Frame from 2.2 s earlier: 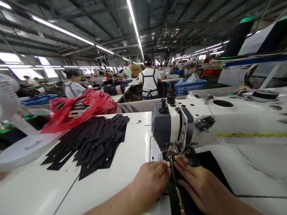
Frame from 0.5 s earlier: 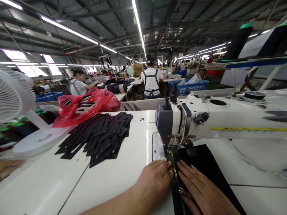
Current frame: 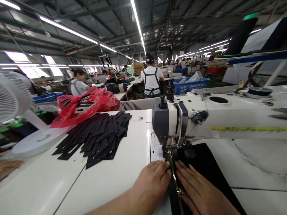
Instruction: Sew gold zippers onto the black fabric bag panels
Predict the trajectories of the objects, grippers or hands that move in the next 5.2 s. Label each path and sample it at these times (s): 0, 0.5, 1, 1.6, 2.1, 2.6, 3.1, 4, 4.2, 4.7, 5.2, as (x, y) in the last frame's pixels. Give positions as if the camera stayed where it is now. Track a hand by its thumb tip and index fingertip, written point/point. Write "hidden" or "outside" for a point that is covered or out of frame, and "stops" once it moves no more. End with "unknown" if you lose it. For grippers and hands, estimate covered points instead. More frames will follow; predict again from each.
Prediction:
black fabric panel with gold zipper: (200, 178) (197, 179) (201, 184) (201, 175) (206, 188) (201, 175) (198, 173) (186, 164) (188, 164) stops
left hand: (173, 175)/(172, 172) (168, 173)/(175, 169) (167, 181)/(173, 178) (173, 181)/(180, 177) outside/(180, 201) (178, 187)/(174, 169) (174, 183)/(172, 169) (166, 161)/(169, 161) (166, 160)/(168, 161) (172, 161)/(175, 159) (167, 162)/(173, 161)
right hand: (187, 192)/(175, 173) (188, 181)/(180, 181) outside/(180, 207) outside/(207, 189) outside/(178, 206) unknown

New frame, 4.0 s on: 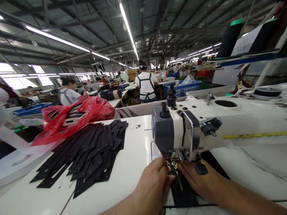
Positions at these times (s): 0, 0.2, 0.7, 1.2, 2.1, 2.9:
black fabric panel with gold zipper: (195, 178) (196, 177) (201, 178) (198, 177) (205, 177) (201, 168)
left hand: (171, 176)/(174, 175) (170, 174)/(173, 175) (178, 176)/(180, 172) (172, 176)/(179, 175) (176, 188)/(177, 188) (176, 180)/(174, 176)
right hand: (184, 162)/(172, 165) (181, 162)/(173, 163) (182, 161)/(181, 163) unknown

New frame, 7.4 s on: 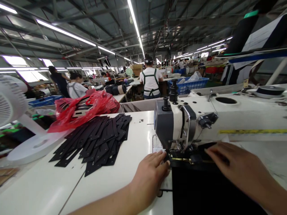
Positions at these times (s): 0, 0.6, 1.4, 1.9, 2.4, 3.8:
black fabric panel with gold zipper: (209, 188) (209, 180) (209, 176) (208, 176) (209, 175) (132, 184)
left hand: (169, 169)/(172, 164) (172, 167)/(173, 165) (171, 160)/(171, 163) (170, 161)/(171, 162) (169, 157)/(170, 162) (95, 195)/(96, 193)
right hand: (204, 156)/(201, 156) (183, 165)/(172, 160) (183, 159)/(170, 157) (181, 159)/(171, 158) (183, 157)/(173, 158) unknown

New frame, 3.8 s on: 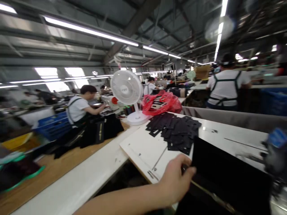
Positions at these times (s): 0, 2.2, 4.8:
left hand: (189, 167)/(189, 167) outside outside

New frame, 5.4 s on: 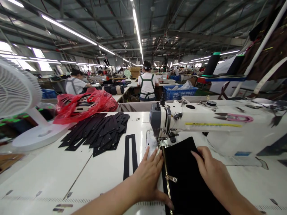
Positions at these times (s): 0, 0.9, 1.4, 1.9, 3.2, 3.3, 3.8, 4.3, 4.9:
black fabric panel with gold zipper: (189, 178) (188, 173) (184, 166) (185, 166) (182, 165) (181, 165) (181, 167) (182, 168) (180, 163)
black slotted zipper trim strip: (130, 158) (130, 158) (131, 175) (140, 169) (162, 165) (161, 164) (161, 162) stops
left hand: (174, 205)/(168, 154) (178, 206)/(167, 154) (123, 198)/(131, 168) (135, 176)/(136, 169) (160, 162)/(160, 161) (160, 161)/(160, 160) (157, 163)/(158, 160) (156, 164)/(158, 160) (158, 160)/(160, 159)
right hand: (195, 152)/(195, 152) (173, 188)/(173, 195) (173, 166)/(167, 155) (172, 170)/(164, 156) (171, 172)/(161, 155) (168, 171)/(160, 154) (163, 174)/(157, 155) (162, 174)/(157, 154) (170, 170)/(159, 156)

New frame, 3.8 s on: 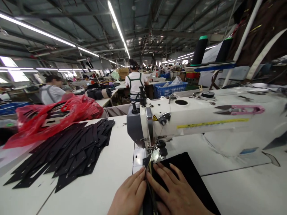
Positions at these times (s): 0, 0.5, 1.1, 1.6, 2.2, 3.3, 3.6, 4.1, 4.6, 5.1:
black fabric panel with gold zipper: (179, 185) (180, 186) (178, 180) (176, 178) (176, 167) (176, 164) (176, 165) (176, 166) (176, 167) (174, 163)
black slotted zipper trim strip: (149, 190) (149, 190) (153, 187) (153, 183) (155, 174) (155, 171) (155, 172) (155, 172) (155, 175) (154, 169)
left hand: (146, 188)/(149, 179) (145, 188)/(148, 179) (147, 182)/(151, 177) (147, 181)/(152, 177) (150, 166)/(154, 165) (149, 166)/(155, 164) (151, 165)/(155, 166) (154, 160)/(154, 163) (150, 174)/(154, 173) (151, 162)/(152, 164)
right hand: (157, 198)/(145, 173) (155, 200)/(145, 172) (166, 191)/(148, 174) (165, 188)/(150, 174) (167, 177)/(153, 164) (165, 176)/(150, 164) (165, 176)/(151, 161) (165, 172)/(149, 158) (168, 183)/(153, 169) (164, 171)/(150, 156)

